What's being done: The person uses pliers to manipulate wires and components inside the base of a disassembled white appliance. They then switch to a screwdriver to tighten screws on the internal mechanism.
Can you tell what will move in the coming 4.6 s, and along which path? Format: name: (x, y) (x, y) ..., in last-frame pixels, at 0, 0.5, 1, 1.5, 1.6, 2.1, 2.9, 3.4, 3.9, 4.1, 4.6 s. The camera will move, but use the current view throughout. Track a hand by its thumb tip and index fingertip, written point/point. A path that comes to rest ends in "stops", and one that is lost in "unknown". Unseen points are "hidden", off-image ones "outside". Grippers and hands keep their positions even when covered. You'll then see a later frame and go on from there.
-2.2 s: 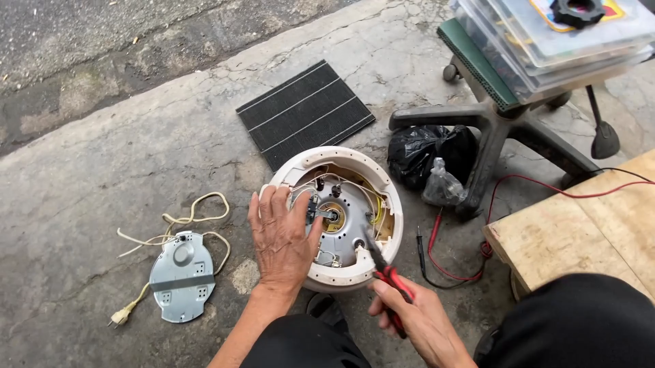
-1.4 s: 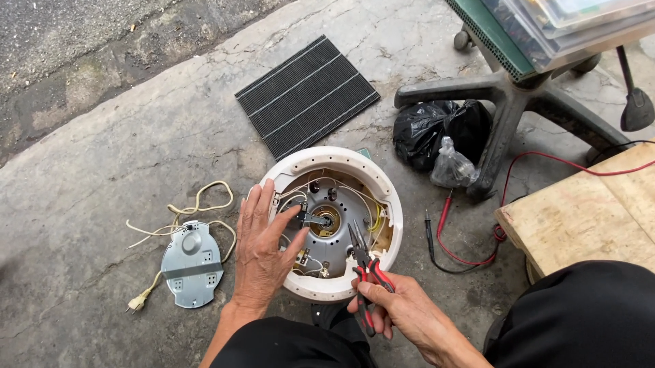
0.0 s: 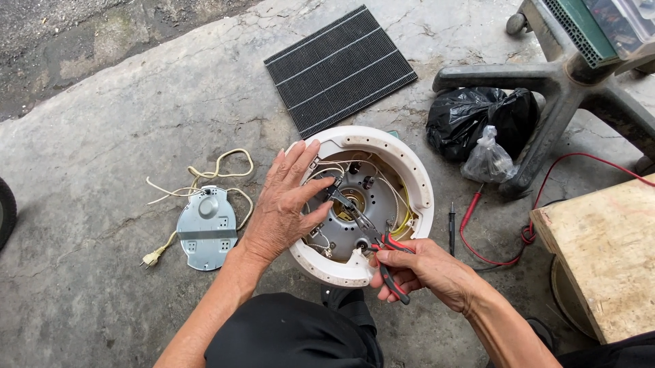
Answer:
red and black needle-nose pliers: (381, 243) (382, 239) (382, 238) (385, 236) (386, 236) (387, 234) (388, 233) (386, 235) (389, 246) (390, 245) (399, 218)
right hand: (376, 252)/(372, 267) (379, 249)/(369, 260) (381, 251)/(374, 262) (383, 247)/(377, 265) (383, 247)/(380, 264) (383, 242)/(386, 265) (383, 241)/(385, 265) (381, 242)/(383, 266) (385, 256)/(384, 274) (383, 252)/(383, 272) (384, 231)/(378, 231)

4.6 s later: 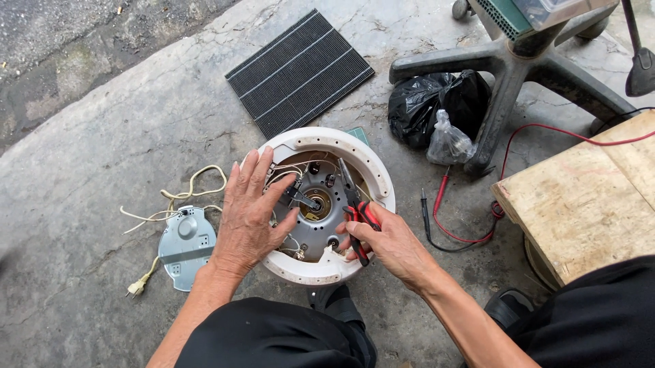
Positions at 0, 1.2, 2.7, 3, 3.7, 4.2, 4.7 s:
red and black needle-nose pliers: (357, 210) (360, 226) (351, 198) (349, 200) (351, 217) (348, 226) (347, 229)
left hand: (297, 208)/(295, 177) (315, 208)/(320, 200) (307, 193)/(307, 191) stops
right hand: (343, 224)/(340, 224) (352, 234)/(354, 254) (356, 207)/(368, 223) (351, 210)/(361, 226) (347, 221)/(353, 242) (344, 231)/(348, 256) (347, 236)/(346, 252)

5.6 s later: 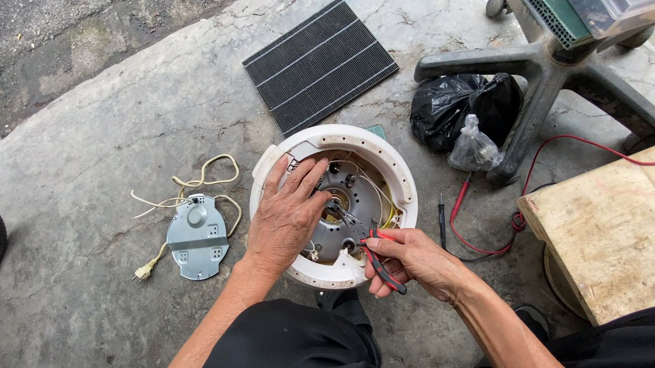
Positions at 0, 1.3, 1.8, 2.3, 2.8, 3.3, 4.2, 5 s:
red and black needle-nose pliers: (367, 237) (368, 237) (373, 241) (374, 241) (374, 242) (381, 238) (372, 225) (367, 205)
right hand: (363, 242)/(367, 261) (365, 241)/(367, 265) (366, 247)/(369, 274) (367, 245)/(363, 266) (368, 247)/(365, 269) (374, 240)/(372, 262) (368, 234)/(370, 252) (367, 212)/(379, 230)

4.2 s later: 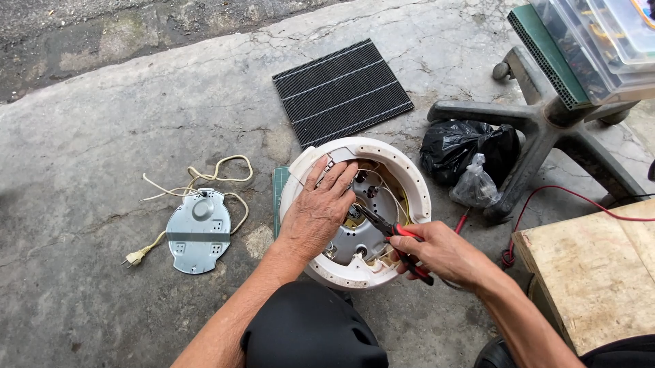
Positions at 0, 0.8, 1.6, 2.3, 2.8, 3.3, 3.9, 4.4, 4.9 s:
red and black needle-nose pliers: (394, 233) (394, 213) (392, 223) (379, 254) (367, 253) (363, 253) (354, 250) (361, 256) (398, 228)
right hand: (390, 241)/(388, 258) (393, 220)/(402, 237) (390, 225)/(393, 244) (384, 255)/(369, 265) (373, 256)/(354, 266) (367, 255)/(351, 263) (355, 255)/(342, 259) (355, 267)/(348, 258) (405, 236)/(414, 242)

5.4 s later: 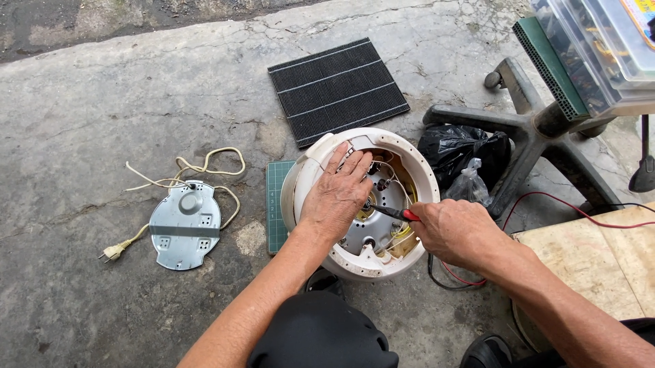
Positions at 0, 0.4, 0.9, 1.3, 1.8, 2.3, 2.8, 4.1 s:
red and black needle-nose pliers: (405, 216) (403, 213) (398, 209) (394, 203) (390, 210) (389, 205) (400, 228) (385, 239)
right hand: (412, 225)/(421, 230) (412, 219)/(419, 224) (405, 213)/(412, 218) (402, 208)/(416, 220) (411, 212)/(410, 211) (397, 209)/(405, 217) (406, 238)/(403, 247) (388, 241)/(374, 250)

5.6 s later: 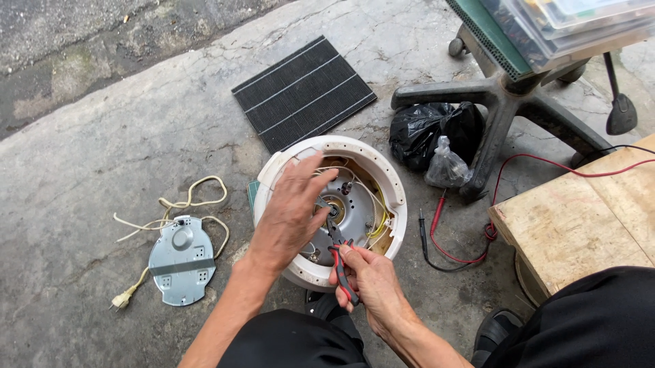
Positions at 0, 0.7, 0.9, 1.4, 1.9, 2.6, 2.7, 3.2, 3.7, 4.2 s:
red and black needle-nose pliers: (340, 248) (393, 249) (402, 240) (416, 209) (400, 191) (385, 187) (385, 186) (388, 186) (391, 186) (394, 187)
white round rice cooker body: (331, 213) (335, 214) (335, 217) (335, 210) (345, 184) stops
left hand: (328, 212)/(336, 171) (271, 185)/(264, 166) (270, 194)/(258, 181) (281, 203)/(254, 193) (288, 173)/(263, 161) (283, 185)/(260, 169) (282, 186)/(259, 168) (283, 183)/(259, 169) (287, 179)/(261, 164) (290, 183)/(266, 168)
right hand: (340, 246)/(333, 263) (386, 249)/(377, 247) (397, 243)/(386, 236) (406, 216)/(401, 210) (394, 197)/(387, 197) (382, 192)/(371, 197) (382, 192)/(372, 196) (386, 192)/(375, 197) stops

